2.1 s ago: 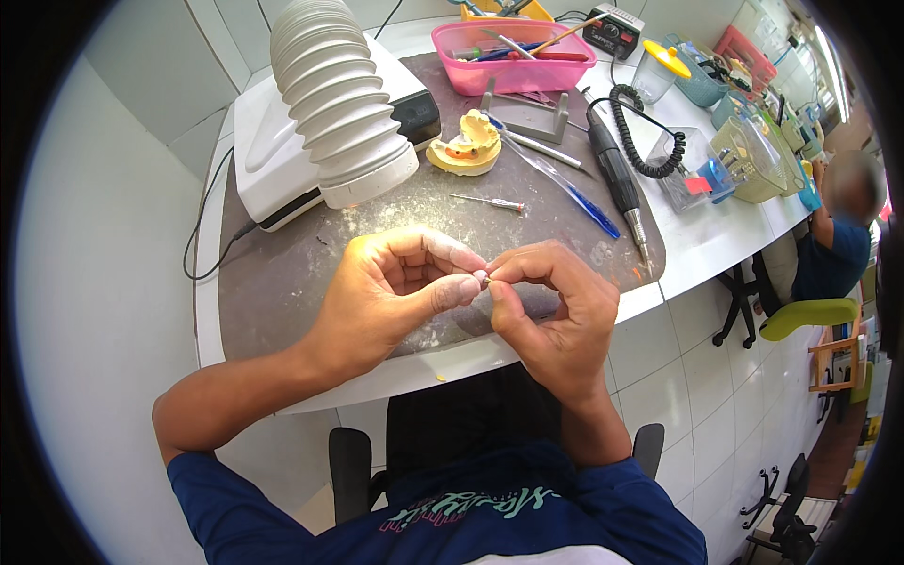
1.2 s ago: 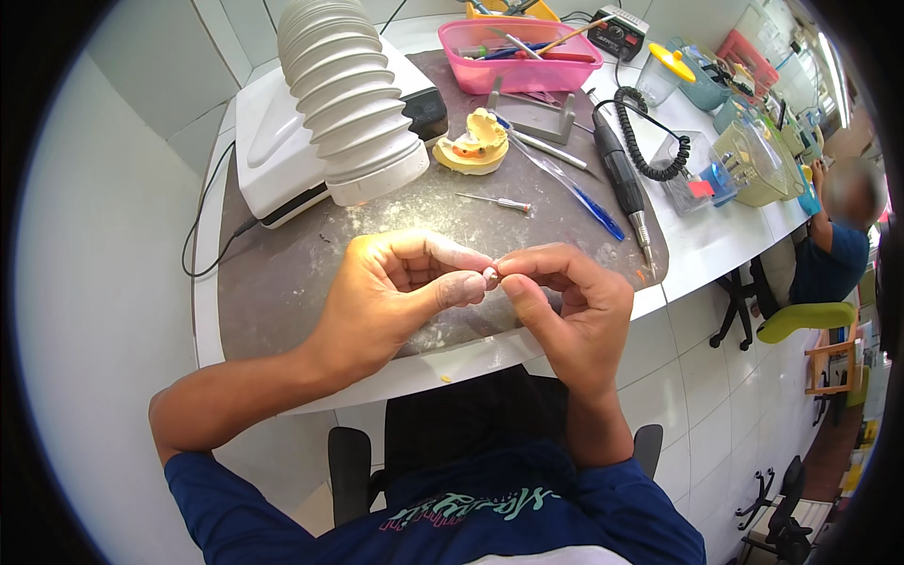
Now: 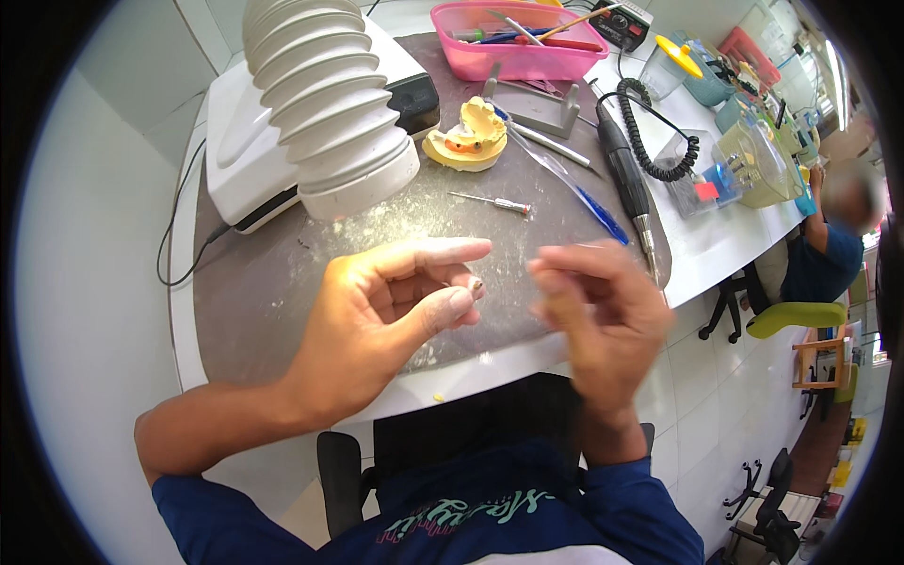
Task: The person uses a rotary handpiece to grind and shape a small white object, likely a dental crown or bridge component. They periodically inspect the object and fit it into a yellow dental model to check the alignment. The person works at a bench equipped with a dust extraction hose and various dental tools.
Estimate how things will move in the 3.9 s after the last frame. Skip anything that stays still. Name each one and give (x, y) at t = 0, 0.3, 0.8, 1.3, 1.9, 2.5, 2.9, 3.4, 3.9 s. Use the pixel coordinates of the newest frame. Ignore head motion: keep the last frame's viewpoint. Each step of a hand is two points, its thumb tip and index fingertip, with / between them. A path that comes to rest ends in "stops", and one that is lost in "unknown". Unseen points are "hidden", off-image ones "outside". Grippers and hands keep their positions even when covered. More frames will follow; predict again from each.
small pinkish-white dental crown: (475, 287) (461, 269) (452, 262) (453, 265) (456, 268) (452, 262) (448, 266) (415, 294) (415, 323)
tiny metal implant abutment: (479, 285) (463, 261) (449, 258) (452, 257) (457, 260) (507, 235) stops
black and silver rotary handpiece: (627, 177) (627, 177) (627, 177) (627, 177) (627, 177) (627, 177) (631, 184) (711, 195) (558, 414)
left hand: (471, 290)/(482, 258) (459, 282)/(470, 256) (446, 272)/(449, 246) (449, 276)/(450, 254) (451, 281)/(452, 257) (449, 267)/(458, 248) (450, 273)/(457, 257) (417, 301)/(420, 287) (423, 336)/(404, 319)
right hand: (552, 270)/(552, 261) (650, 193)/(650, 196) (482, 268)/(477, 245) (476, 261)/(476, 246) (482, 264)/(477, 251) (539, 231)/(552, 218) (628, 227)/(668, 241) (663, 204)/(654, 209) (465, 404)/(523, 349)

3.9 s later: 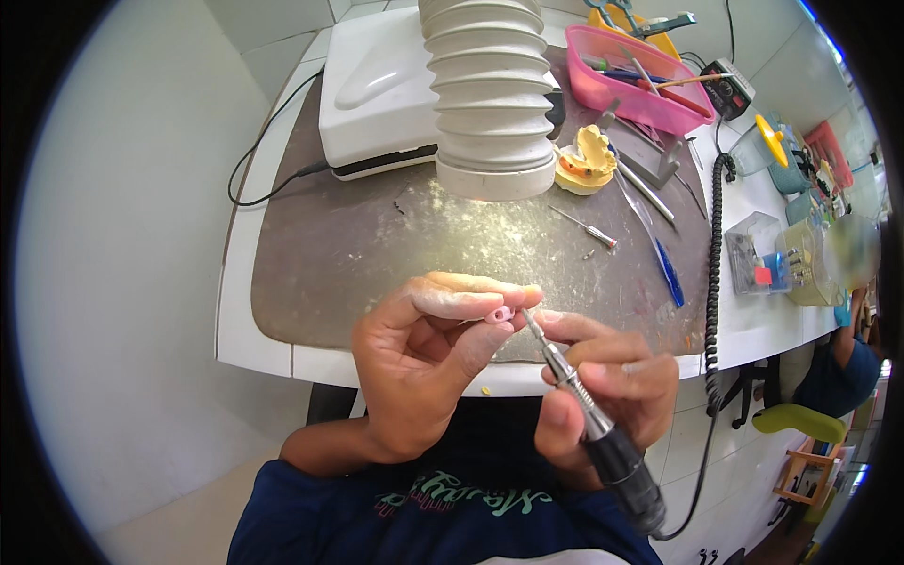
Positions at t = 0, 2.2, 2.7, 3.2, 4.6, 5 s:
black and silver rotary handpiece: (599, 431) (583, 433) (582, 434) (586, 435) (582, 438) (579, 438)
left hand: (502, 328)/(493, 308) (500, 335)/(493, 315) (498, 335)/(482, 315) (501, 337)/(486, 317) (503, 342)/(486, 327) (503, 342)/(486, 327)
right hand: (523, 400)/(593, 364) (506, 408)/(569, 374) (507, 405)/(568, 374) (513, 410)/(573, 379) (509, 409)/(571, 380) (505, 417)/(568, 376)

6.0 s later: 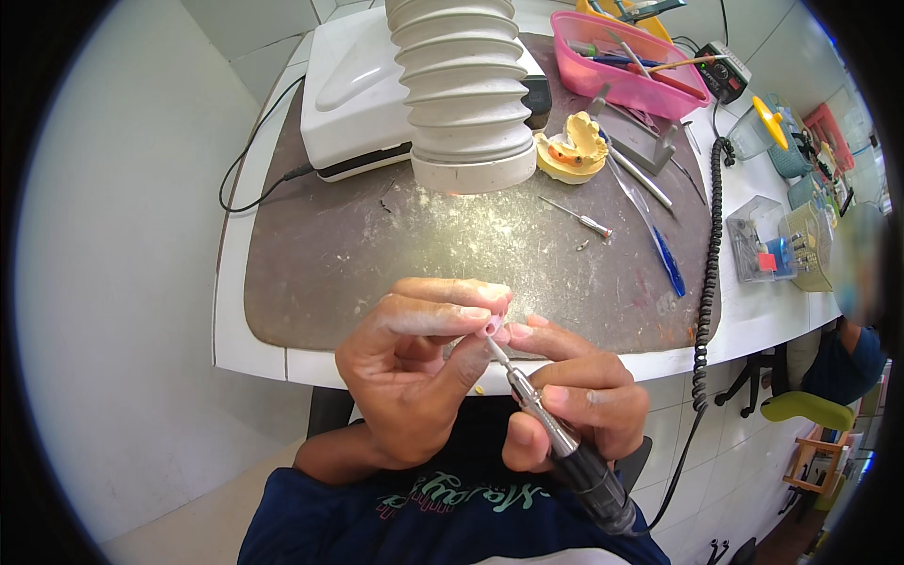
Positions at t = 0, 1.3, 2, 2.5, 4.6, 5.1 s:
black and silver rotary handpiece: (568, 445) (601, 422) (598, 427) (598, 427) (597, 428) (588, 433)
left hand: (492, 335)/(473, 319) (495, 345)/(512, 305) (494, 342)/(511, 308) (492, 345)/(510, 308) (496, 330)/(488, 307) (498, 344)/(488, 313)
right hand: (494, 421)/(555, 389) (533, 391)/(582, 359) (522, 396)/(573, 365) (520, 394)/(574, 363) (516, 396)/(576, 365) (504, 400)/(566, 369)

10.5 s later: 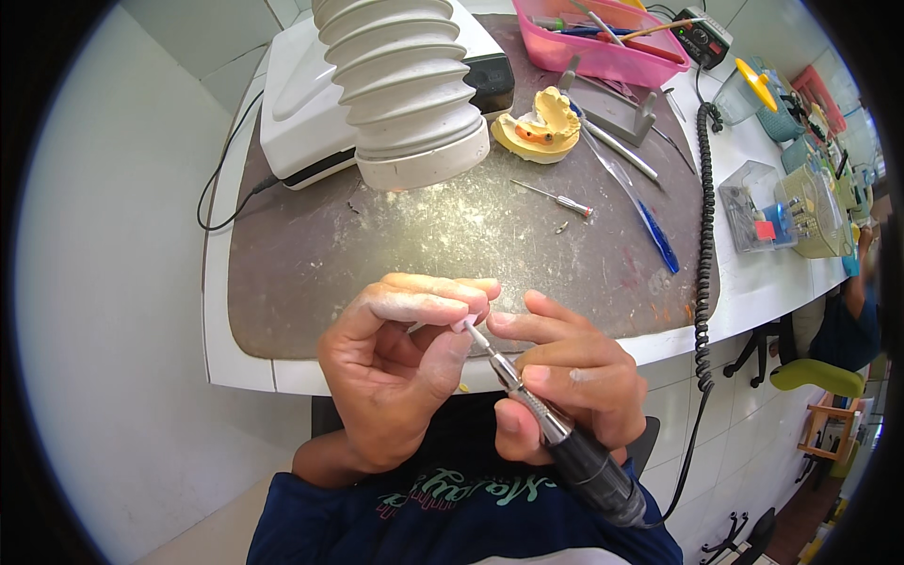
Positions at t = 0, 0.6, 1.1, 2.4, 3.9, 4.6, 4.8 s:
tiny metal implant abutment: (561, 227) (561, 227) (561, 227) (561, 227) (561, 227) (543, 203) (538, 197)
black and silver rotary handpiece: (559, 434) (559, 431) (556, 433) (560, 430) (681, 192) (653, 162) (653, 162)
left hand: (462, 335)/(455, 312) (459, 332)/(448, 313) (463, 332)/(444, 317) (462, 338)/(442, 320) (441, 261)/(455, 247) (484, 203)/(491, 190) (487, 219)/(494, 203)
right hand: (478, 401)/(527, 369) (473, 394)/(530, 367) (477, 395)/(527, 371) (479, 388)/(528, 364) (685, 216)/(704, 206) (553, 183)/(545, 162) (552, 204)/(545, 181)

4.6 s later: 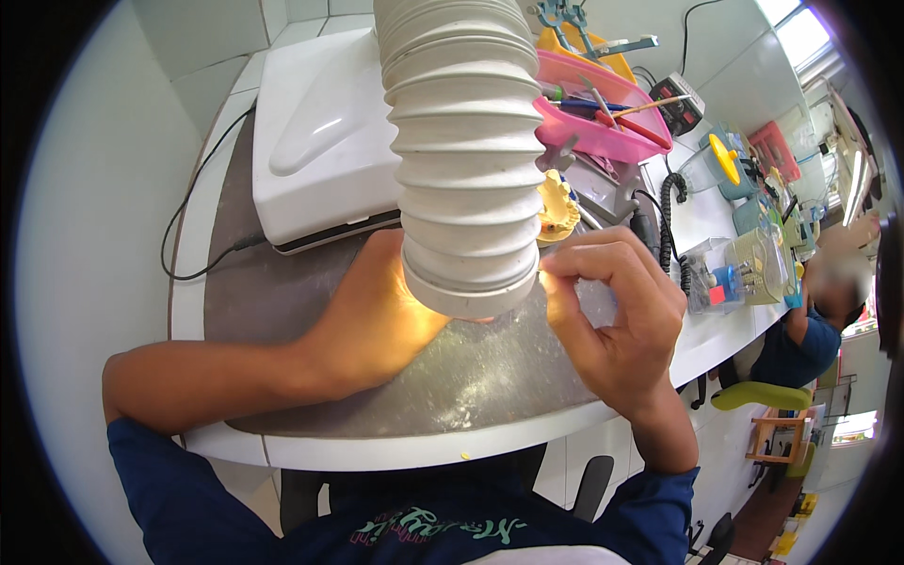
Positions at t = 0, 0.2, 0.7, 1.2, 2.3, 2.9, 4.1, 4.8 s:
tiny metal implant abutment: (550, 301) (547, 295) (514, 314) (519, 313) stops
left hand: (491, 294)/(496, 279) (494, 310)/(497, 292) (504, 325)/(505, 295) (507, 328)/(505, 299) (509, 322)/(504, 284) stops
right hand: (557, 279)/(559, 267) (554, 299)/(557, 284) (531, 314)/(540, 304) (529, 315)/(546, 305) (528, 308)/(538, 299) (528, 313)/(538, 301) (533, 317)/(538, 303) (534, 319)/(539, 308)

